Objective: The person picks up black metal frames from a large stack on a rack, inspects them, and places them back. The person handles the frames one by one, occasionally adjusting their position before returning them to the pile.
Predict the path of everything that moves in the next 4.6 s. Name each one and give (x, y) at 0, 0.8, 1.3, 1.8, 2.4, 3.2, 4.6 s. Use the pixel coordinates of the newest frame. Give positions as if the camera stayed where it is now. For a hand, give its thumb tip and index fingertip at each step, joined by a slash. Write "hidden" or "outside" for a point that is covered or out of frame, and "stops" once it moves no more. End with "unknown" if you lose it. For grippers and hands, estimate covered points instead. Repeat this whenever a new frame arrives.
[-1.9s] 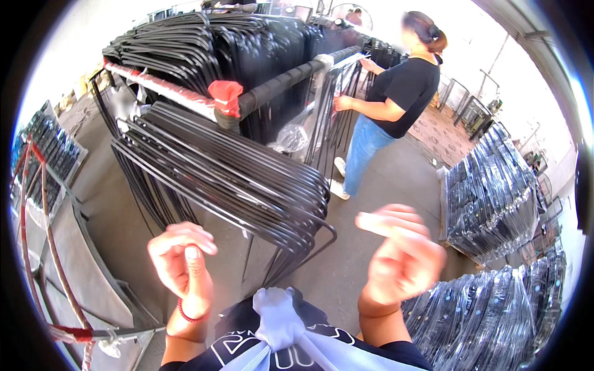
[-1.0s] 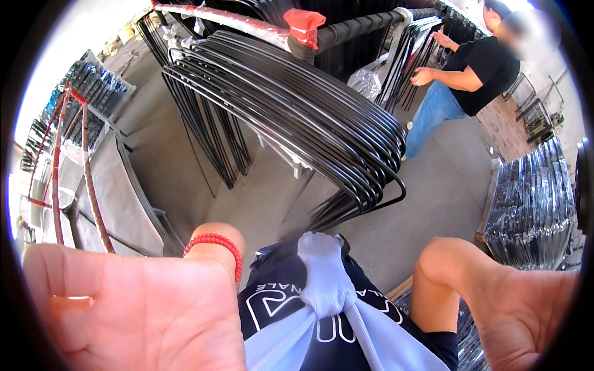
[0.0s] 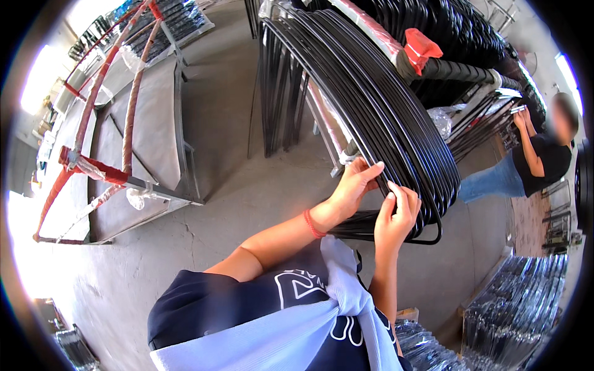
bundle of black metal frames: (342, 111) (340, 133) (347, 136) (351, 131) (355, 130) (351, 136) (331, 137)
left hand: (379, 162)/(380, 163) (365, 168)/(365, 145) (372, 167)/(375, 151) (375, 167)/(375, 150) (376, 164)/(385, 145) (363, 169)/(383, 148) (342, 176)/(370, 153)
right hand: (391, 195)/(391, 182) (374, 203)/(379, 192) (373, 204)/(394, 184) (376, 204)/(396, 183) (382, 204)/(407, 178) (410, 214)/(415, 203) (393, 214)/(396, 206)

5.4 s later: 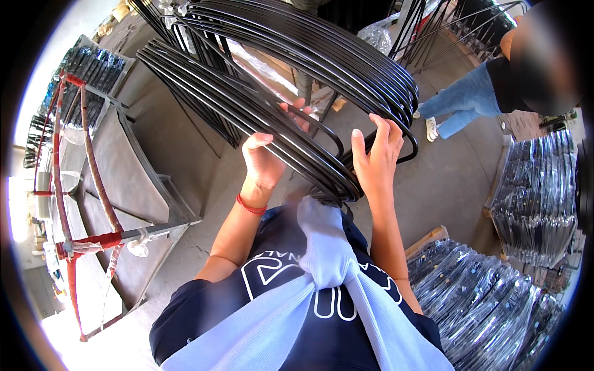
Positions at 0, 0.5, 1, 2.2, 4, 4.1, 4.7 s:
bundle of black metal frames: (243, 109) (234, 107) (235, 108) (248, 107) (249, 45) (253, 45) (270, 49)
left hand: (269, 136)/(289, 103) (265, 140)/(287, 107) (266, 141)/(282, 106) (274, 136)/(292, 102) (301, 43)/(294, 27) (305, 43)/(297, 28) (307, 41)/(301, 25)
right hand: (356, 134)/(374, 115) (352, 134)/(372, 112) (350, 131)/(366, 109) (366, 135)/(369, 120) (347, 94)/(360, 69) (345, 92)/(360, 67) (337, 88)/(348, 65)

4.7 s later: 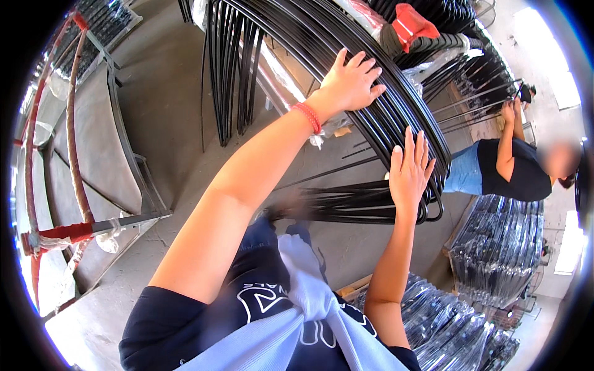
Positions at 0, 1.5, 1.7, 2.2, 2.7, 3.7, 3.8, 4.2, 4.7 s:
bundle of black metal frames: (342, 79) (344, 77) (349, 82) (356, 92) (352, 97) (365, 101) (362, 95) (351, 98) (348, 69)
single black U-shaped metal frame: hidden hidden hidden hidden hidden (511, 205) (511, 205) (511, 205) (435, 269)
left hand: (383, 89)/(378, 67) (381, 76)/(372, 63) (377, 72)/(368, 57) (378, 75)/(365, 47) (364, 84)/(355, 52) unknown
right hand: (397, 149)/(411, 129) (390, 146)/(412, 129) (399, 146)/(410, 127) (395, 152)/(399, 137) (386, 160)/(398, 146) (384, 150)/(410, 133) (383, 151)/(407, 133) (474, 264)/(486, 267) (454, 251)/(449, 257)

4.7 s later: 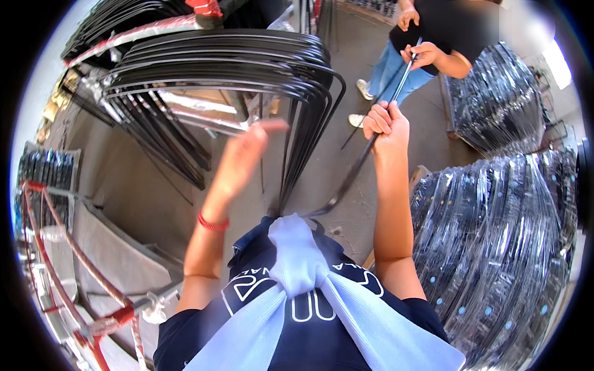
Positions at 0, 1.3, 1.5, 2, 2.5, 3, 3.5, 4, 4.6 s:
single black U-shaped metal frame: (382, 125) (156, 212) (141, 219) (134, 232) (146, 159) (166, 145) (164, 108) (142, 119) (139, 118)
left hand: (263, 129)/(280, 125) (80, 298)/(80, 289) (79, 292)/(78, 286) (97, 286)/(91, 284) (76, 225)/(77, 213) (87, 154)/(91, 149) (122, 108)/(128, 104) (111, 115)/(115, 112) (75, 124)/(81, 121)
right hand: (393, 98)/(388, 105) (270, 230)/(235, 219) (204, 263)/(182, 247) (142, 266)/(133, 250) (117, 181)/(114, 174) (157, 143)/(153, 139) (196, 102)/(192, 102) (170, 113)/(167, 114) (121, 117)/(127, 118)

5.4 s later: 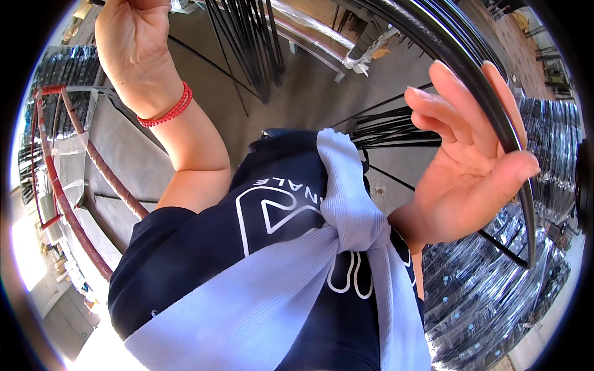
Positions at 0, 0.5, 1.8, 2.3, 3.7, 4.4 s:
single black U-shaped metal frame: (408, 20) (367, 45) (360, 61) (372, 34) hidden hidden
right hand: (543, 182)/(477, 59) (474, 125)/(415, 78) (467, 131)/(451, 125) (462, 98)/(447, 90) unknown

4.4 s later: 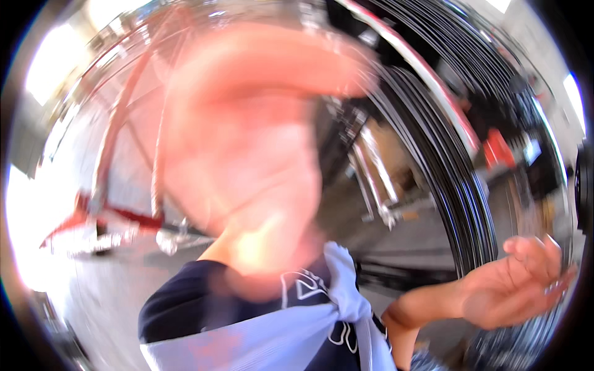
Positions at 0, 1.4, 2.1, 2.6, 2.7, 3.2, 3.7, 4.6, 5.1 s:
left hand: (249, 242)/(245, 100) (221, 119)/(228, 117) (230, 72)/(234, 74) (259, 52)/(263, 53) (266, 44)/(269, 45) (300, 6)/(307, 1) outside outside outside
right hand: (538, 279)/(555, 248) (370, 138)/(383, 126) (325, 53)/(328, 48) (323, 42)/(326, 42) (323, 37)/(327, 38) (307, 7)/(312, 4) outside outside outside

